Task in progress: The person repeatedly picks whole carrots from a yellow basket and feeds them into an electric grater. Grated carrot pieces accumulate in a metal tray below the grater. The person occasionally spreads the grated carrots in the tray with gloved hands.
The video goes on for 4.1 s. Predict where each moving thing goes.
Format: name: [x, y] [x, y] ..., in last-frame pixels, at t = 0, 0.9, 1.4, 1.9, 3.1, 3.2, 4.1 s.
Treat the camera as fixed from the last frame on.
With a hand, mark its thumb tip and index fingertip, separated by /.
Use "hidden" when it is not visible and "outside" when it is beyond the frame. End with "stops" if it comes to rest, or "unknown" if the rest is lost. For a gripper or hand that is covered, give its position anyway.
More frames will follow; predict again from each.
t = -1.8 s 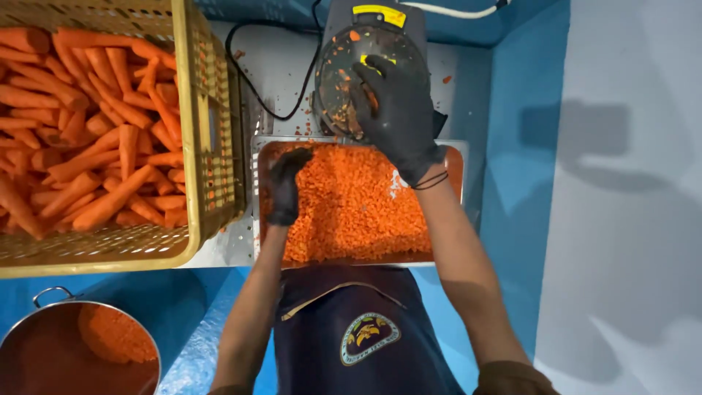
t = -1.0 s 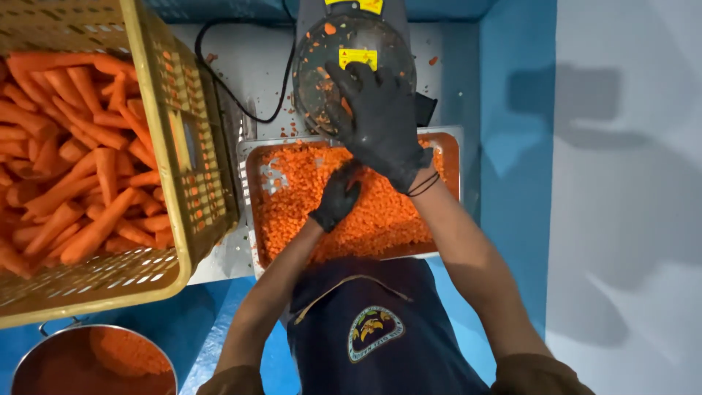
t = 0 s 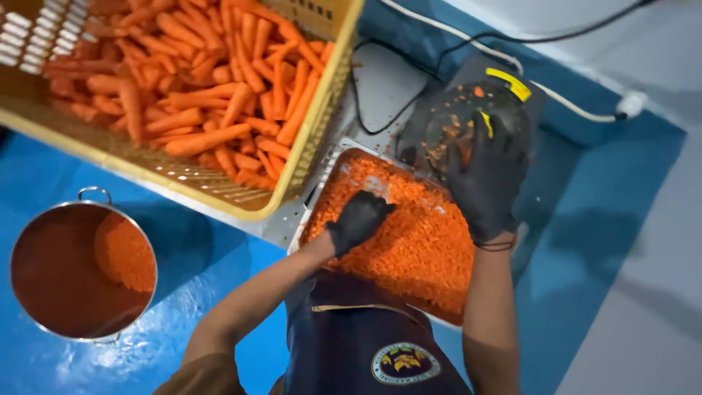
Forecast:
carrot stubs: [465, 148] [446, 136] [450, 134] [444, 121] [485, 178] [485, 178] hidden
bunch of carrots: hidden [225, 22] [215, 16] [222, 6] [510, 96] [512, 100] [488, 138]
pair of carrots: hidden hidden hidden hidden [645, 183] [587, 181] [466, 184]
left hand: [390, 210]/[389, 202] [259, 36]/outside [251, 36]/[205, 6] [246, 33]/[223, 18] [530, 129]/[548, 76] [532, 125]/[553, 76] [504, 164]/[506, 119]
right hand: [449, 149]/[478, 114] [436, 124]/[461, 111] [440, 125]/[462, 111] [433, 108]/[458, 96] [642, 180]/outside [582, 176]/[654, 161] [496, 165]/[496, 145]

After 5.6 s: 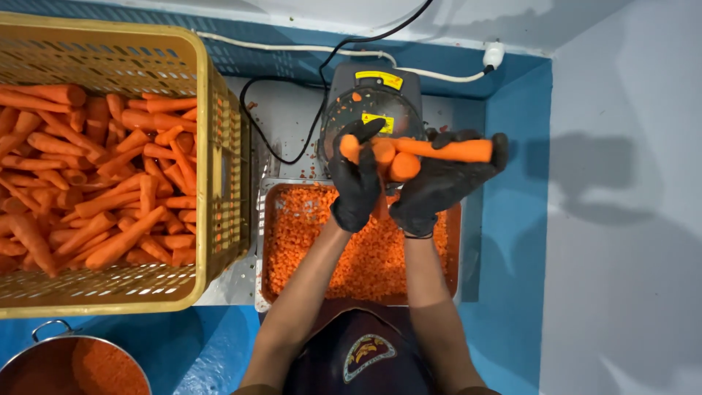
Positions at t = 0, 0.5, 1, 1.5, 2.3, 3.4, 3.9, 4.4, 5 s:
bunch of carrots: [386, 159] [385, 155] [385, 160] [401, 158] [394, 165] hidden hidden hidden hidden
long carrot: [441, 149] [403, 139] hidden hidden hidden hidden hidden hidden hidden
slender carrot: [351, 148] [363, 147] [336, 135] [392, 133] [400, 147] [376, 128] [359, 145] [362, 159] [359, 134]
left hand: [371, 146]/[369, 126] [379, 149]/[375, 129] [368, 145]/[370, 129] [384, 161]/[387, 127] [345, 246]/[355, 235] [422, 141]/[406, 124] [337, 113]/[368, 131] [345, 141]/[365, 145] [324, 106]/[358, 139]
right hand: [483, 167]/[497, 135] [394, 135]/[388, 123] [402, 137]/[393, 124] [376, 154]/[394, 123] [372, 151]/[378, 140] [364, 180]/[371, 136] [379, 161]/[383, 142] [382, 154]/[375, 126] [350, 167]/[360, 128]

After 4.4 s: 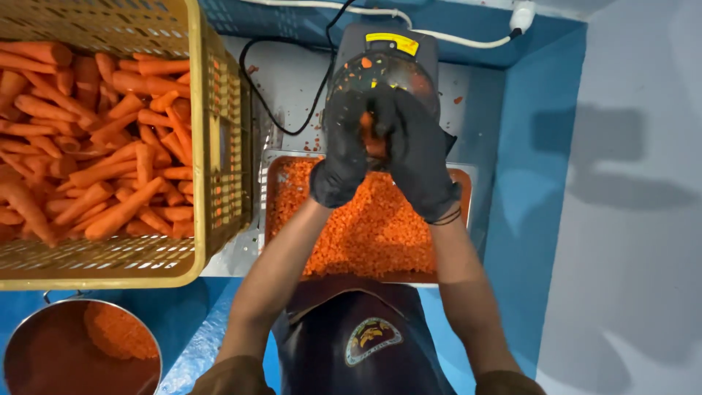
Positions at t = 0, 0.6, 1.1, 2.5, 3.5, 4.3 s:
slender carrot: [371, 129] [369, 102] hidden [382, 131] [369, 131] hidden
bunch of carrots: hidden hidden hidden [115, 166] outside [390, 93]
left hand: [353, 110]/[374, 114] [332, 68]/[369, 108] [410, 108]/[404, 76] [150, 219]/[136, 164] [63, 143]/[32, 118] [407, 136]/[399, 77]
right hand: [393, 125]/[386, 93] [358, 138]/[370, 95] [384, 129]/[393, 101] [391, 108]/[399, 99] [385, 111]/[387, 81] [368, 161]/[425, 84]

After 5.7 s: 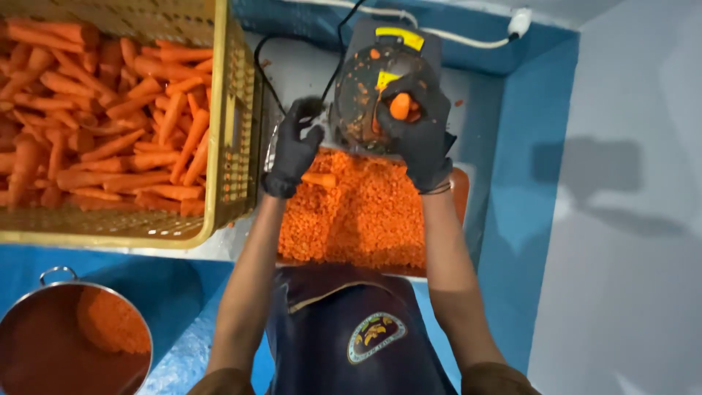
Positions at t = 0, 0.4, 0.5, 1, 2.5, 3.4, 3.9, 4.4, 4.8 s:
bunch of carrots: [401, 106] [375, 108] [371, 111] [396, 108] [383, 105] [353, 106] [356, 104] [361, 94] [381, 105]
short carrot: [318, 180] [311, 194] [303, 184] [339, 75] hidden hidden hidden hidden hidden
bunch of carrots: hidden hidden hidden hidden hidden [184, 98] [188, 100] [149, 74] outside
left hand: [322, 125]/[322, 101] [309, 197]/[310, 192] [306, 192]/[305, 181] [362, 85]/[343, 46] [203, 50]/[186, 23] [199, 113]/[176, 102] [212, 106]/[189, 102] [195, 91]/[142, 86] [280, 45]/outside
right hand: [381, 109]/[389, 99] [361, 114]/[366, 90] [352, 109]/[361, 99] [375, 100]/[384, 85] [364, 93]/[364, 80] [354, 95]/[345, 73] [357, 94]/[349, 75] [346, 106]/[367, 46] [420, 80]/[405, 47]

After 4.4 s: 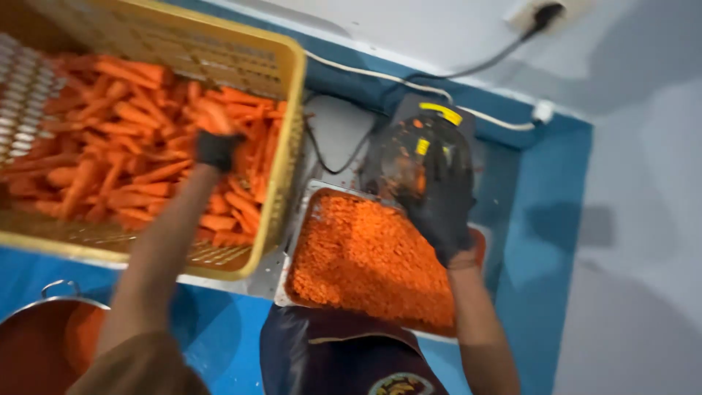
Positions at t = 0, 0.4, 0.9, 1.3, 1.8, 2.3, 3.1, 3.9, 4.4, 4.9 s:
bunch of carrots: [417, 179] [432, 191] hidden hidden hidden hidden hidden hidden hidden hidden
bunch of carrots: [214, 118] [359, 99] [474, 172] [450, 186] [446, 183] [449, 186] [453, 188] [455, 187] [439, 191] [419, 197]
left hand: [250, 139]/[203, 126] [376, 141]/[357, 85] [469, 209]/[473, 166] [455, 212]/[460, 177] [436, 211]/[444, 166] [428, 199]/[439, 156] [378, 224]/[380, 227] [443, 296]/[454, 283] [351, 268]/[359, 247] [247, 163]/[247, 144]
right hand: [402, 187]/[432, 143] [474, 179]/[461, 147] [470, 190]/[501, 144] [440, 184]/[448, 162] [440, 183]/[448, 164] [435, 181]/[446, 165] [442, 178]/[446, 168] [444, 179]/[447, 170] [429, 179]/[431, 171] [420, 189]/[417, 167]

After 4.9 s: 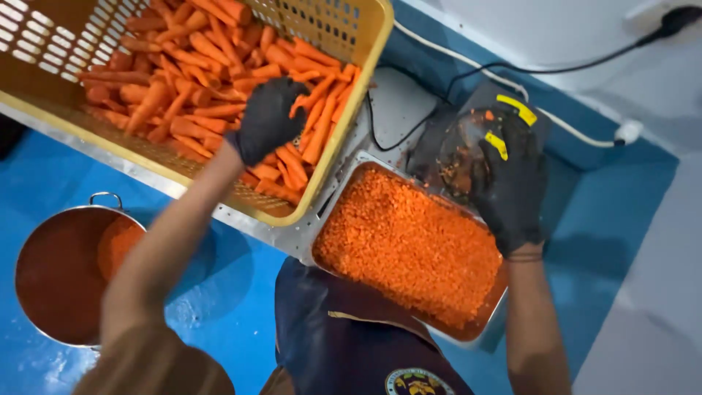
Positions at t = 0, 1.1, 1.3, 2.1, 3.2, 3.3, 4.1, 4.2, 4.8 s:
bunch of carrots: [474, 176] [507, 175] [505, 177] [492, 173] [494, 181] [487, 171] [492, 176] [492, 176] hidden
bunch of carrots: hidden [255, 173] [257, 171] [241, 162] [227, 155] [223, 145] [398, 48] [459, 70] [557, 130]
left hand: [302, 113]/[305, 94] [248, 186]/[282, 153] [248, 185]/[281, 151] [242, 179]/[259, 156] [222, 168]/[243, 157] [218, 159]/[235, 151] [404, 62]/[430, 43] [464, 89]/[486, 47] [543, 187]/[574, 136]
right hand: [477, 167]/[480, 143] [519, 189]/[539, 179] [505, 195]/[529, 168] [489, 197]/[502, 165] [498, 188]/[507, 164] [488, 169]/[509, 127] [530, 163]/[520, 132] [541, 166]/[522, 132] [476, 175]/[500, 151]

